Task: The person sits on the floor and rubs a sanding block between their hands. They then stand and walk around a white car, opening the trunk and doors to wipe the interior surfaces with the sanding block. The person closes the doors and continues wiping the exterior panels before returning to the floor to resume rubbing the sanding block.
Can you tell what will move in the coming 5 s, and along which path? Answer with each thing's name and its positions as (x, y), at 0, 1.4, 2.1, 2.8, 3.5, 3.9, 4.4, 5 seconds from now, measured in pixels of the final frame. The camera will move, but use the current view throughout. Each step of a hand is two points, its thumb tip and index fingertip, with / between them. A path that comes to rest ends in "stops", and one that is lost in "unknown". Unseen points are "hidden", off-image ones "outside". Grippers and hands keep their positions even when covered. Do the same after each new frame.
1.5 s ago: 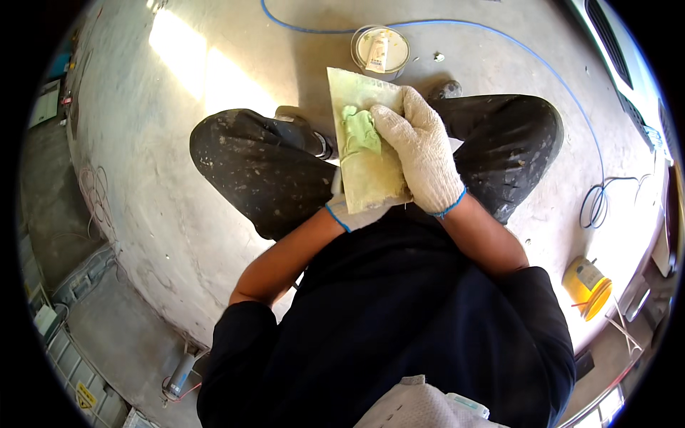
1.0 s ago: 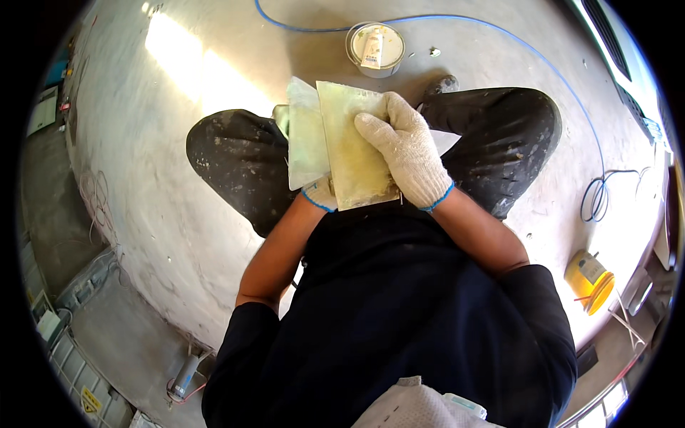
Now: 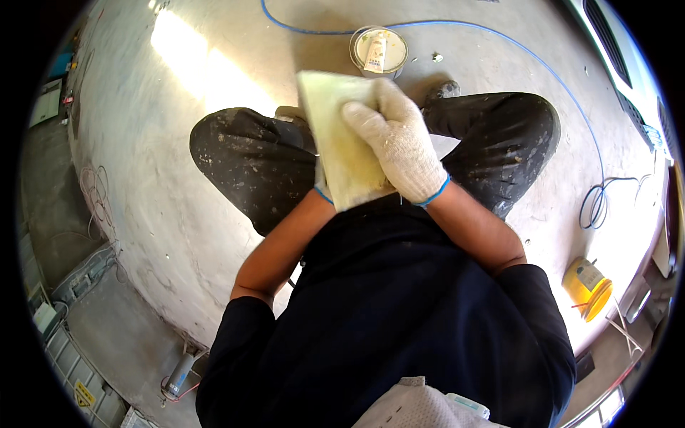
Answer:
rectangular putty spreader plate: (348, 139) (346, 135) (352, 143) (343, 139) (365, 121) (351, 124) (356, 112) (338, 125)
triangular putty knife: hidden (303, 99) hidden hidden (318, 141) hidden hidden hidden
left hand: (361, 135)/(372, 111) (329, 100)/(371, 90) (367, 128)/(386, 109) unknown
right hand: (350, 109)/(356, 108) (342, 119)/(352, 97) (349, 116)/(357, 107) (337, 116)/(343, 101) (361, 101)/(359, 84) (350, 105)/(347, 89) (353, 100)/(350, 88) (340, 111)/(339, 95)

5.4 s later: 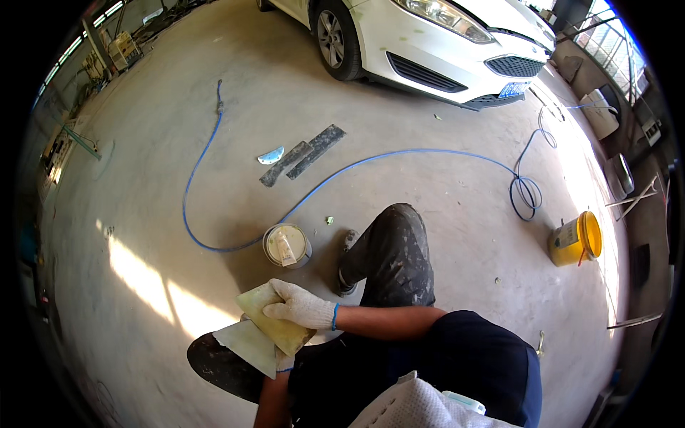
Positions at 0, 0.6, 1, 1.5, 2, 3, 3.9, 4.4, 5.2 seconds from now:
rectangular putty spreader plate: (275, 316) (265, 324) (267, 327) (261, 326) (268, 324) (262, 290) (344, 209) (326, 216) (433, 10)
triangular putty knife: hidden hidden hidden hidden hidden (221, 299) (202, 343) (241, 211) outside
right hand: (266, 313)/(265, 301) (260, 319)/(259, 309) (260, 320)/(256, 311) (255, 319)/(249, 308) (261, 321)/(256, 307) (264, 284)/(262, 272) (338, 203)/(346, 207) (329, 194)/(334, 199) (435, 10)/(427, 13)

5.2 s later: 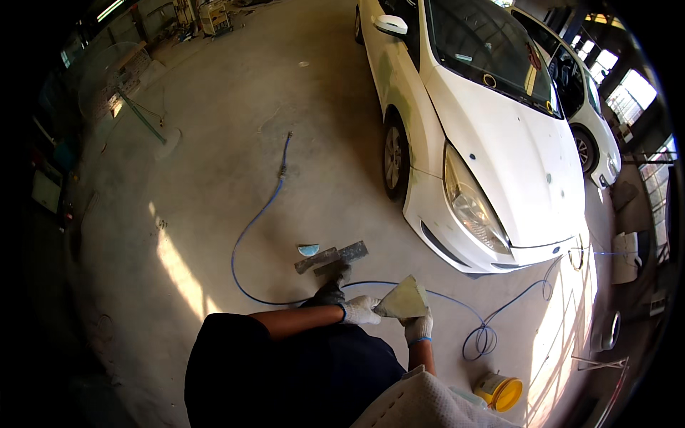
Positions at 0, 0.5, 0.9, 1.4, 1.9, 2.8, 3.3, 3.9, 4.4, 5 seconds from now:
rectangular putty spreader plate: (421, 296) (426, 252) (431, 248) (399, 204) hidden hidden hidden hidden hidden hidden
triangular putty knife: (402, 301) (441, 264) (446, 258) (417, 209) (294, 187) (277, 91) (275, 82) (290, 31) (306, 28) (287, 41)
left hand: (377, 320)/(385, 310) (413, 278)/(425, 269) (417, 269)/(423, 261) (402, 223)/(399, 220) (297, 197)/(292, 199) (279, 94)/(274, 98) (280, 83)/(275, 86) (291, 33)/(290, 34) (304, 29)/(304, 30) (285, 39)/(283, 41)
right hand: (419, 302)/(416, 296) (413, 272)/(416, 264) (420, 267)/(423, 260) (436, 266)/(436, 267) (413, 190)/(414, 193) (356, 88)/(358, 92) (355, 39)/(358, 40) (368, 34)/(370, 38) (368, 34)/(370, 37) (348, 40)/(349, 43)

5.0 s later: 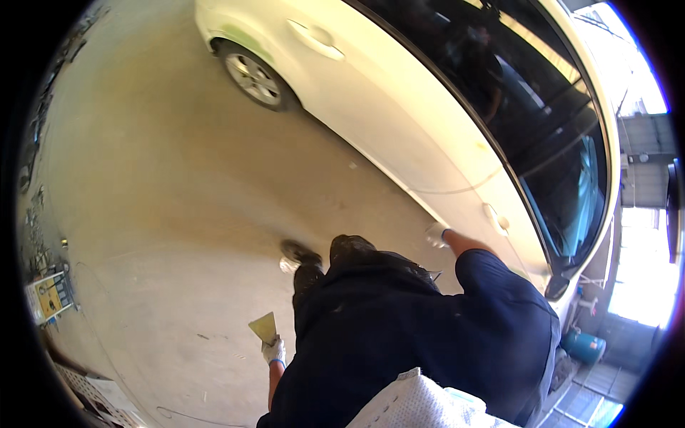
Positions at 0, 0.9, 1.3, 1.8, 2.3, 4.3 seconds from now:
triangular putty knife: (264, 327) (117, 240) (75, 107) (93, 62) outside outside
left hand: (271, 339)/(264, 337) (120, 244)/(121, 250) (78, 112)/(78, 113) (95, 63)/(93, 68) outside outside
right hand: (418, 239)/(416, 237) (159, 67)/(162, 69) (150, 42)/(154, 46) outside outside outside

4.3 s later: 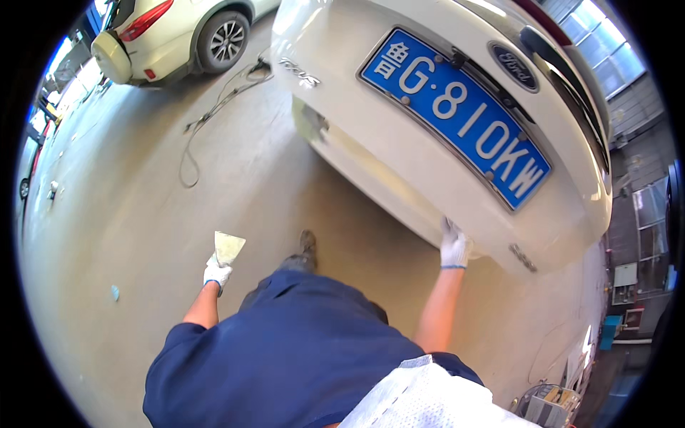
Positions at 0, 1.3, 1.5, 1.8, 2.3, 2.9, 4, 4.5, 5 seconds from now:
triangular putty knife: (227, 247) (175, 129) (172, 138) (188, 91) outside outside outside outside outside
white car trunk hatch: (466, 134) (425, 96) (425, 96) (425, 96) (425, 96) hidden hidden hidden hidden
left hand: (229, 266)/(224, 257) (174, 139)/(169, 135) (176, 143)/(170, 146) (193, 93)/(190, 97) outside outside outside outside/(436, 2) outside
right hand: (463, 221)/(466, 211) (277, 104)/(278, 105) (265, 68)/(265, 72) (289, 47)/(290, 50) (320, 43)/(321, 46) outside outside outside outside

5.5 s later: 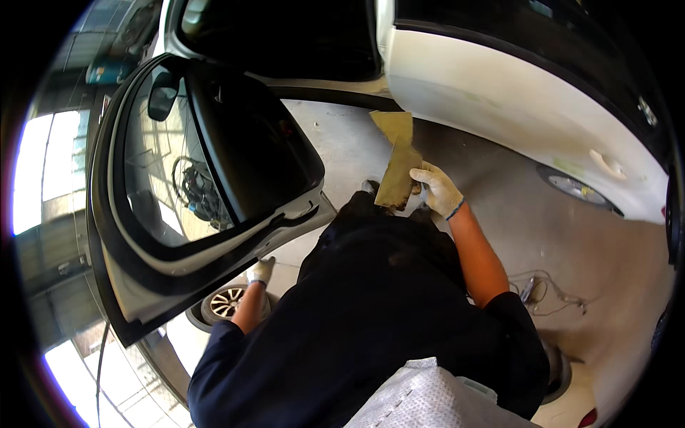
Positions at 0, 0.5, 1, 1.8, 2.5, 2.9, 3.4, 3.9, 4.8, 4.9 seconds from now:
rectangular putty spreader plate: (398, 178) (306, 145) (300, 119) (316, 106) (318, 104) (319, 104) (320, 104) (320, 104) (310, 86) (301, 71)
triangular putty knife: (394, 126) (294, 111) (305, 95) (322, 91) (323, 90) (324, 90) (325, 89) (326, 89) (315, 69) (305, 54)
white car driver's door: (219, 177) (204, 173) (205, 134) stops
left hand: (264, 259)/(251, 252) (288, 181)/(285, 180) (231, 43)/(229, 31) (239, 26)/(250, 13) (238, 16)/(247, 10) (239, 26)/(248, 15) (238, 25)/(252, 15) (238, 27)/(250, 15) (258, 40)/(259, 31) (271, 42)/(271, 43)
right hand: (407, 173)/(404, 173) (313, 137)/(312, 140) (306, 115)/(308, 121) (322, 103)/(323, 108) (323, 101)/(322, 105) (325, 101)/(325, 105) (325, 101)/(325, 106) (326, 101)/(327, 106) (318, 84)/(321, 88) (308, 69)/(308, 72)

